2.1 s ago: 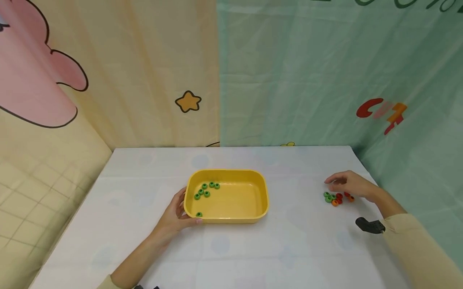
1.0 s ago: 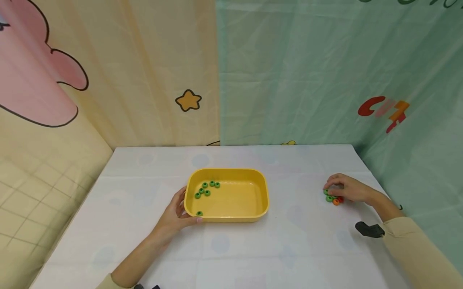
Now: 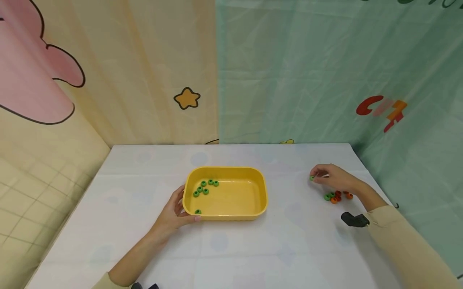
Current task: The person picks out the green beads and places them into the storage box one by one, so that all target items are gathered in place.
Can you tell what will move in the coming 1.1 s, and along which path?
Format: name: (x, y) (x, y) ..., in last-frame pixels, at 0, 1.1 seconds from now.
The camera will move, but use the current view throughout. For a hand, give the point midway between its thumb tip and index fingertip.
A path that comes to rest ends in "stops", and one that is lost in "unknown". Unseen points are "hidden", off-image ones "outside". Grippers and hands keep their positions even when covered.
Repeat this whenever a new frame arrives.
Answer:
green bead: (312, 177) (278, 175)
right hand: (311, 180) (277, 177)

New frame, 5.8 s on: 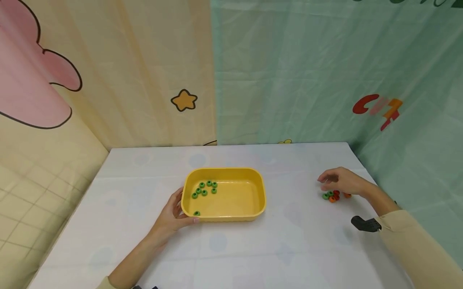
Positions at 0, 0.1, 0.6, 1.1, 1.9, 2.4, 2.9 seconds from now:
green bead: (326, 196) (326, 196) (326, 196) (325, 192) (306, 177) (293, 173) (272, 173)
right hand: (319, 185) (321, 187) (323, 198) (322, 194) (303, 180) (291, 176) (270, 176)

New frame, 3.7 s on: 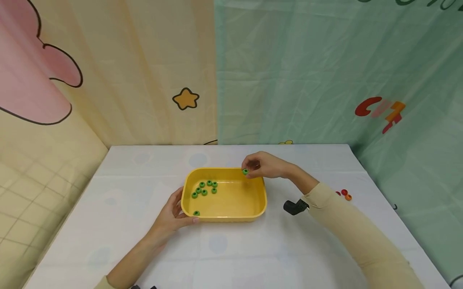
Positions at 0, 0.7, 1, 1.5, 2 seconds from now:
green bead: (245, 172) (202, 197) stops
right hand: (243, 175) (232, 173) (237, 173) (253, 173) (277, 173)

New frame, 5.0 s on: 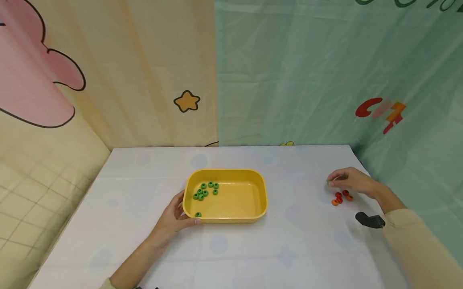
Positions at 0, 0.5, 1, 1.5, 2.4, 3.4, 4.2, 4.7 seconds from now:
green bead: (328, 183) (321, 181) (314, 180) (308, 178) (288, 175) (264, 173) (239, 174) (228, 174)
right hand: (327, 184) (321, 182) (312, 181) (306, 180) (287, 176) (262, 175) (237, 176) (226, 175)

